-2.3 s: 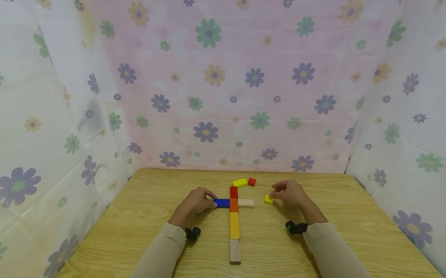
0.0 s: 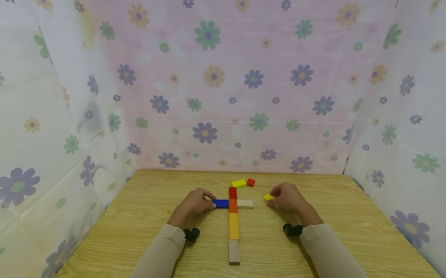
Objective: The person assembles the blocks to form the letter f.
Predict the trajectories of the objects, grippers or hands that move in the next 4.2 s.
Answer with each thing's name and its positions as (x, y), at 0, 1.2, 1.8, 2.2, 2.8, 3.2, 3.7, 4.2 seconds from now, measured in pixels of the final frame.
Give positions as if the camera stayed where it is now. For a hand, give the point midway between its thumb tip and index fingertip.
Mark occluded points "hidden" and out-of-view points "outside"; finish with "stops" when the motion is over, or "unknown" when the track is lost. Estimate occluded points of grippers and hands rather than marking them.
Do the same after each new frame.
small yellow block: (268, 198) (261, 187) (259, 186) stops
right hand: (272, 201) (265, 190) stops

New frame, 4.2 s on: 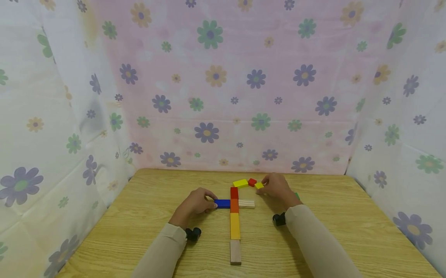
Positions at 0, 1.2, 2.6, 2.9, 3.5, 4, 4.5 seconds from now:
small green block: (297, 196) (297, 196) (296, 197) (295, 197) (293, 196) (286, 193) (279, 193)
right hand: (264, 189) (293, 186) (302, 197) (302, 197) (300, 196) (292, 194) (285, 193)

